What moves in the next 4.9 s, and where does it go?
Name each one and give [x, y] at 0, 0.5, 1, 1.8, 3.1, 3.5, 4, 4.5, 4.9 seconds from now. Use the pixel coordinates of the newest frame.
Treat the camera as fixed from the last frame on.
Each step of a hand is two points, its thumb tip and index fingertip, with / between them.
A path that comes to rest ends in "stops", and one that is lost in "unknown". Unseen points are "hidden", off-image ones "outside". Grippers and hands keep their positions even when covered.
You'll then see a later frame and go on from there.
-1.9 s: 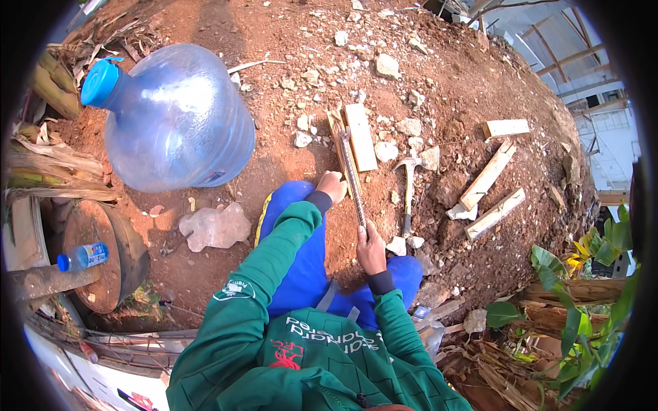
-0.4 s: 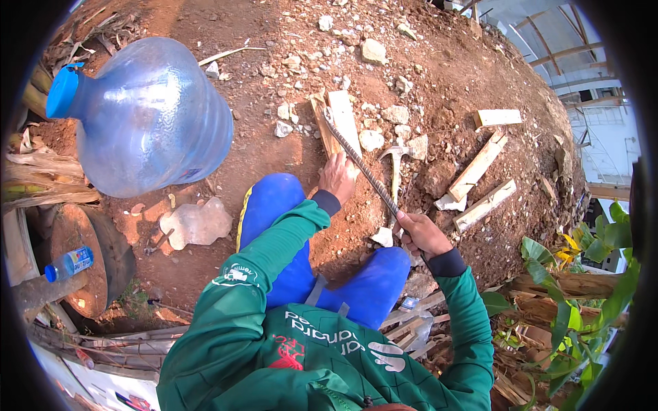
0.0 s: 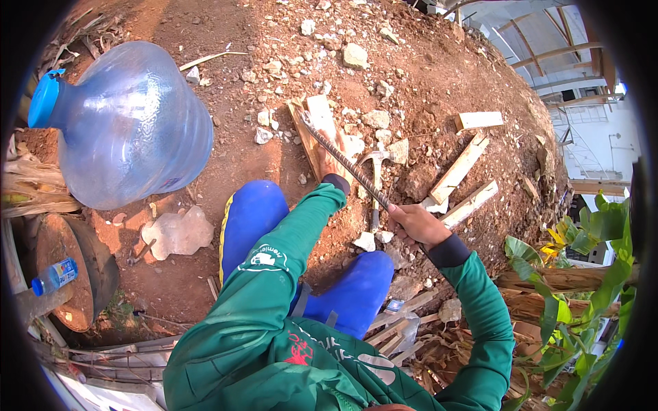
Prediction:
ribbed steel crowbar: [372, 190] [373, 186] [375, 182] [378, 202] [354, 210] [340, 209] [331, 206] stops
pale flat wooden block: [325, 132] [340, 137] [368, 172] [318, 149] [296, 165] stops
left hand: [347, 173]/[340, 150] [357, 168]/[344, 137] [358, 202]/[352, 175] [299, 170]/[300, 148] [284, 77]/[283, 78] [280, 80]/[283, 81] [277, 79]/[279, 78] [269, 79]/[272, 79] [271, 80]/[272, 81]
right hand: [389, 205]/[395, 229] [390, 201]/[396, 225] [395, 194]/[401, 219] [380, 203]/[382, 227] [388, 281]/[405, 287] [378, 283]/[387, 291] [376, 284]/[382, 287] [369, 284]/[374, 283] [365, 275]/[368, 273]

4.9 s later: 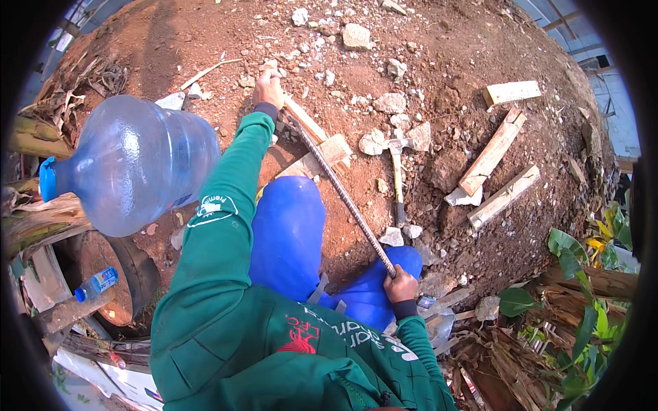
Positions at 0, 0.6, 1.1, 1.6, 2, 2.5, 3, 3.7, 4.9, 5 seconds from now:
ribbed steel crowbar: [350, 202] [363, 199] [384, 195] [399, 184] [375, 191] [361, 186] [346, 189] [341, 189] [342, 191] [338, 187]
pale flat wooden block: [314, 162] [327, 151] [324, 133] [309, 124] [310, 119] [305, 124] [292, 143] stops
brown wooden plank with nails: [313, 129] [289, 123] [289, 123] [289, 123] [289, 123] [289, 123] [296, 122] stops
left hand: [274, 79]/[277, 79] [322, 185]/[304, 153] [313, 153]/[303, 132] [305, 146]/[291, 129] [309, 142]/[291, 125] [313, 145]/[289, 127] [272, 56]/[270, 59] [265, 60]/[269, 61] stops
right hand: [390, 273]/[393, 271] [391, 285]/[404, 289] [421, 273]/[445, 272] [432, 240]/[463, 248] [405, 256]/[424, 265] [392, 256]/[406, 263] [391, 261]/[407, 270] [384, 258]/[400, 268] [379, 252]/[393, 260] [378, 250]/[391, 259]

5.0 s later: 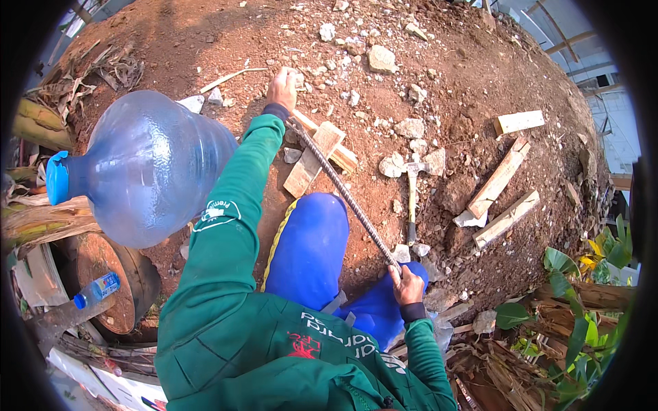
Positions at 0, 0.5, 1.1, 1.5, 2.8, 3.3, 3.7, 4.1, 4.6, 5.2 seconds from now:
ribbed steel crowbar: [353, 202] [351, 197] [354, 198] [354, 198] [380, 210] [374, 207] [376, 206] [381, 214] [381, 229] [427, 246]
pale flat wooden block: [314, 159] [314, 159] [314, 159] [314, 159] [345, 158] [342, 159] [340, 158] [342, 153] [330, 158] [349, 151]
brown wooden plank with nails: [323, 139] [319, 133] [319, 134] [318, 135] [352, 134] stops
left hand: [292, 71]/[295, 74] [278, 72]/[283, 72] [254, 104]/[262, 99] [254, 90]/[270, 88] [360, 169]/[341, 144] [352, 166]/[334, 150] [349, 164]/[333, 149] [345, 168]/[332, 144] [333, 172]/[328, 148] [354, 162]/[346, 140]
right hand: [389, 265]/[400, 273] [389, 260]/[400, 266] [391, 259]/[399, 266] [392, 259]/[402, 263] [393, 287]/[389, 308] [386, 276]/[385, 287] [392, 269]/[391, 276] [397, 277]/[389, 295] [394, 280]/[388, 302] [443, 284]/[437, 308]

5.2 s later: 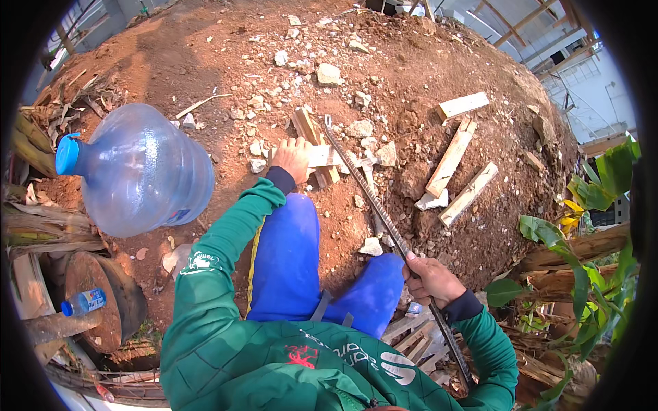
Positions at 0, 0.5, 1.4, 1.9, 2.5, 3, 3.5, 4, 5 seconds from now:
ribbed steel crowbar: [386, 221] [374, 211] [357, 203] [351, 187] [342, 187] [344, 196] [345, 196] [342, 193] [338, 194]
pale flat wooden block: [306, 156] [300, 149] [302, 143] [296, 141] [292, 147] stops
brown wooden plank with nails: [315, 147] [315, 147] [315, 147] [315, 147] [311, 137] [311, 142] [306, 141] stops
left hand: [313, 168]/[303, 149] [303, 158]/[292, 144] [307, 155]/[289, 145] [300, 158]/[284, 146] [271, 79]/[271, 81] [273, 85]/[271, 88] [272, 86]/[272, 90] [269, 85]/[268, 89] [259, 87]/[262, 89]
right hand: [410, 254]/[410, 278] [406, 247]/[410, 276] [386, 255]/[396, 271] [388, 243]/[399, 249] [383, 250]/[392, 255] [384, 247]/[394, 253] [382, 240]/[393, 245] [379, 239]/[387, 242] [378, 248]/[381, 262]

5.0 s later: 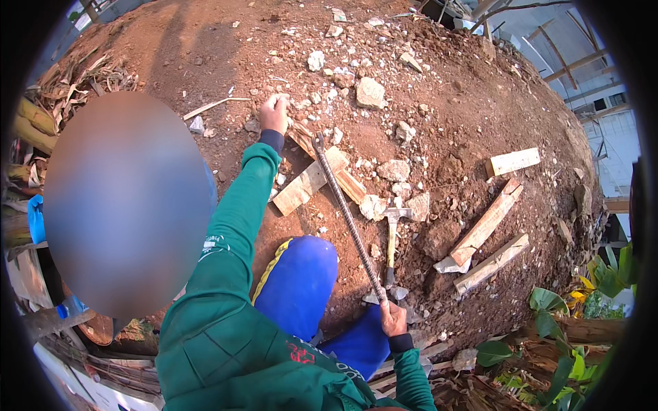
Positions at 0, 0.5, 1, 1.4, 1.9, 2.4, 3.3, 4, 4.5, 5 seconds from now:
ribbed steel crowbar: [355, 231] [341, 277] [343, 307] [347, 295] [376, 263] [376, 246] [372, 268] [382, 247] [385, 234] [378, 231]
pale flat wooden block: [311, 181] [311, 181] [311, 181] [314, 177] [318, 211] [304, 234] stops
brown wooden plank with nails: [327, 164] [331, 164] [331, 164] [331, 164] [331, 164] [318, 171] [327, 177] [329, 175] [321, 179] [318, 181]
left hand: [284, 94]/[288, 96] [318, 132]/[325, 138] [414, 199]/[413, 197] [319, 187]/[289, 158] [327, 216]/[315, 187] [313, 176]/[292, 155] [296, 173]/[304, 146] [300, 135]/[295, 135] [302, 157]/[298, 141] [294, 165]/[297, 147]
right hand: [383, 301]/[383, 312] [358, 348]/[354, 362] [340, 374]/[332, 382] [348, 371]/[342, 380] [405, 339]/[412, 351] [405, 328]/[413, 342] [398, 350]/[402, 360] [433, 325]/[443, 338] [441, 312]/[451, 324] [435, 303]/[449, 318]

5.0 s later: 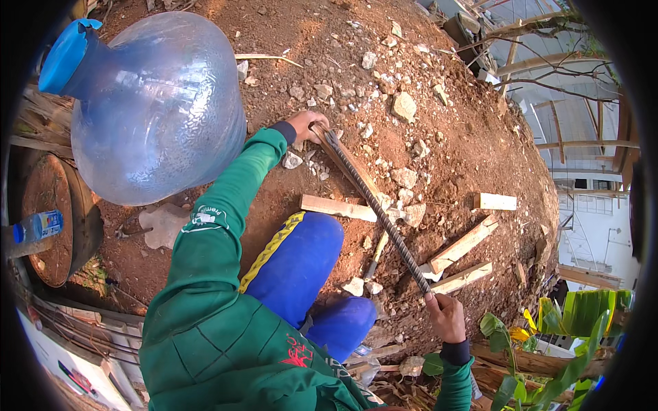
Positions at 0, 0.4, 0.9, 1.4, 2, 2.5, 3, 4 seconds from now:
ribbed steel crowbar: [388, 223] [383, 239] [397, 244] [415, 228] [396, 228] [383, 233] [363, 222] [390, 234]
pale flat wooden block: [338, 209] [336, 208] [344, 200] [348, 173] [349, 169] [356, 168] stops
brown wooden plank with nails: [349, 164] [354, 160] [354, 160] [354, 160] [354, 160] [354, 160] [368, 151] [357, 166]
left hand: [316, 143]/[326, 128] [328, 201]/[318, 184] [332, 188]/[316, 185] [340, 156]/[325, 165] [336, 153]/[324, 162] [344, 118]/[332, 128] [359, 82]/[360, 96] [352, 97]/[342, 101]
right hand: [428, 294]/[433, 311] [415, 305]/[415, 324] [424, 295]/[423, 315] [452, 273]/[457, 302] [426, 291]/[428, 306] [397, 302]/[399, 316] [384, 303]/[383, 312] [412, 307]/[420, 317]

